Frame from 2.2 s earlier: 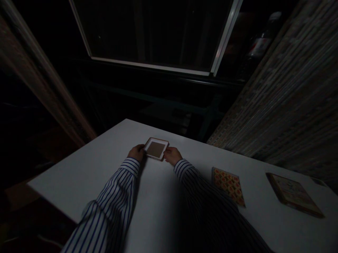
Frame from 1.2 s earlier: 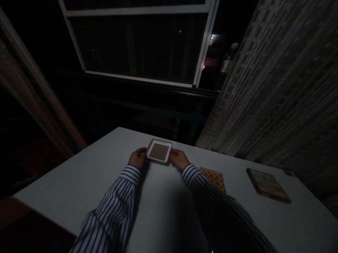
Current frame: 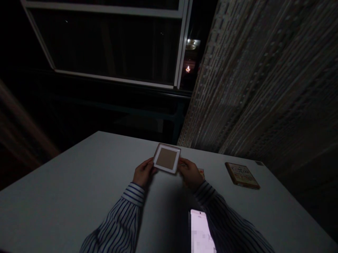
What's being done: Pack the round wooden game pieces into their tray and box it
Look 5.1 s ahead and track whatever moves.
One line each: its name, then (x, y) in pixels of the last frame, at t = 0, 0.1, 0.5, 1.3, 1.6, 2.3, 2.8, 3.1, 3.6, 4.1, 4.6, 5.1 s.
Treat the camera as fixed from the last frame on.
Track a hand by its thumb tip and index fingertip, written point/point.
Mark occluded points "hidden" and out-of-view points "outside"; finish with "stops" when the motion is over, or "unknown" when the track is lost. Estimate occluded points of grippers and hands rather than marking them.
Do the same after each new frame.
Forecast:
printed square game box lid: (166, 158) (170, 159) (174, 160) (175, 159) (175, 160) (176, 160) (177, 160) (177, 162) (180, 162) (181, 165) (184, 167) (185, 167)
left hand: (154, 162)/(154, 158) (157, 163)/(156, 159) (161, 163)/(160, 159) (163, 170)/(161, 163) (165, 173)/(165, 164) (164, 173)/(165, 164) (164, 173)/(165, 164) (165, 174)/(166, 165) (168, 177)/(171, 169) (168, 181)/(176, 172) (173, 186)/(180, 178) (174, 188)/(182, 179)
right hand: (179, 166)/(175, 159) (181, 167)/(178, 160) (187, 171)/(185, 163) (195, 181)/(194, 174) (197, 180)/(195, 174) (199, 180)/(196, 173) (199, 180)/(196, 173) (198, 180)/(196, 173) (198, 180)/(196, 173) (201, 178)/(199, 171) stops

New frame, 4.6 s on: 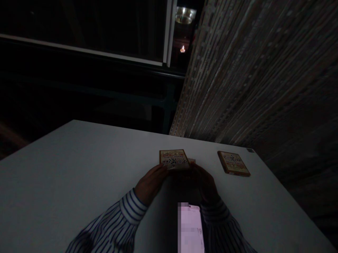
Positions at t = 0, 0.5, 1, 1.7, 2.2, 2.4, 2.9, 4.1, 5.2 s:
printed square game box lid: (174, 160) (175, 159) (179, 156) (174, 157) (173, 157) (174, 157) (180, 164) stops
left hand: (161, 181)/(169, 172) (162, 183)/(171, 174) (162, 178)/(165, 166) (164, 172)/(160, 164) (164, 172)/(160, 164) (164, 172)/(160, 164) (163, 159)/(159, 152) (162, 164)/(161, 160) (166, 169)/(164, 167)
right hand: (194, 169)/(191, 162) (192, 170)/(190, 164) (195, 169)/(193, 162) (193, 171)/(192, 163) (191, 171)/(190, 162) (192, 170)/(190, 162) (201, 174)/(197, 165) (197, 176)/(196, 168) (196, 178)/(195, 167)

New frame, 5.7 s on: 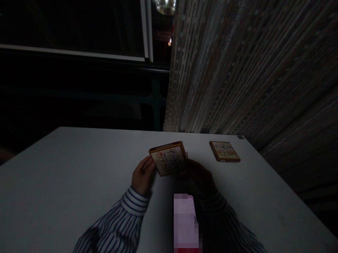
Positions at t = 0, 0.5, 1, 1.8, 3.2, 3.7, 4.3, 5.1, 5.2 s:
printed square game box lid: (169, 159) (168, 161) (169, 159) (173, 155) (175, 153) (180, 145) stops
left hand: (155, 163)/(151, 156) (152, 163)/(146, 155) (151, 162)/(148, 156) (158, 165)/(154, 161) (165, 168)/(160, 156) (169, 149)/(165, 141) (169, 142)/(167, 139) stops
right hand: (188, 170)/(186, 160) (189, 170)/(185, 160) (191, 169)/(189, 158) (187, 171)/(188, 155) (191, 171)/(189, 156) (195, 151)/(192, 142) (195, 144)/(191, 139) (192, 144)/(188, 140) (192, 144)/(188, 140)

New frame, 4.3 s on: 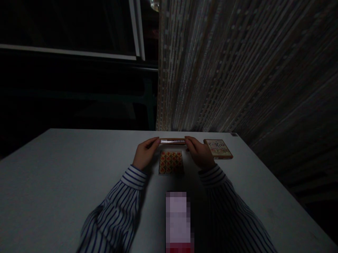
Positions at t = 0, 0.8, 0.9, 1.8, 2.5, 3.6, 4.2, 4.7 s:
printed square game box lid: (172, 141) (171, 143) (171, 143) (171, 143) (171, 145) (171, 147) (171, 154) (171, 157)
left hand: (160, 141)/(160, 138) (160, 141)/(160, 140) (159, 141)/(160, 140) (160, 142)/(161, 142) (160, 143)/(161, 143) (160, 146)/(160, 144) (160, 153)/(161, 151) (161, 157)/(163, 155)
right hand: (187, 142)/(184, 138) (184, 143)/(181, 139) (184, 143)/(181, 138) (183, 144)/(181, 141) (183, 145)/(181, 142) (184, 148)/(182, 146) (183, 154)/(181, 151) (183, 159)/(180, 155)

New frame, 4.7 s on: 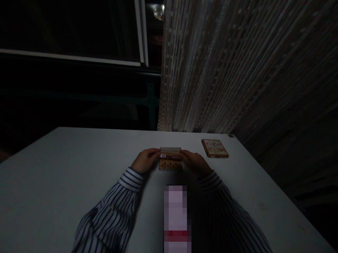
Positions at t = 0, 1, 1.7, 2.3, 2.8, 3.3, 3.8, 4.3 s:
left hand: (161, 153)/(163, 151) (160, 163)/(162, 160) (160, 168)/(163, 164) (160, 169)/(163, 166) (166, 159)/(164, 150) (168, 161)/(168, 151) stops
right hand: (181, 155)/(179, 153) (181, 166)/(179, 158) (182, 169)/(178, 161) (181, 169)/(178, 165) (175, 159)/(175, 150) (173, 161)/(173, 151) (173, 161)/(173, 152) (178, 161)/(177, 154)

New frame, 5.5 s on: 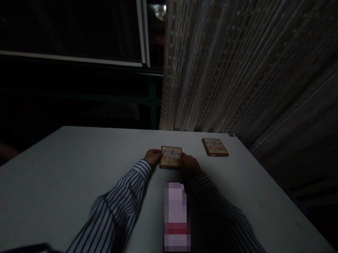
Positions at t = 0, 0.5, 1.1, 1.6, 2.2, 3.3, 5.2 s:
printed square game box lid: (171, 157) (171, 157) (171, 157) (171, 157) (170, 156) (173, 156) (193, 160)
left hand: (163, 155)/(164, 154) (165, 154)/(162, 151) (166, 155)/(162, 150) (166, 155)/(162, 149) (163, 154)/(165, 153) (164, 154)/(166, 154) (182, 158)/(183, 157)
right hand: (179, 160)/(179, 157) (179, 160)/(179, 158) (180, 160)/(179, 157) (181, 156)/(180, 153) (180, 154)/(179, 152) (183, 154)/(181, 153) (205, 158)/(204, 157)

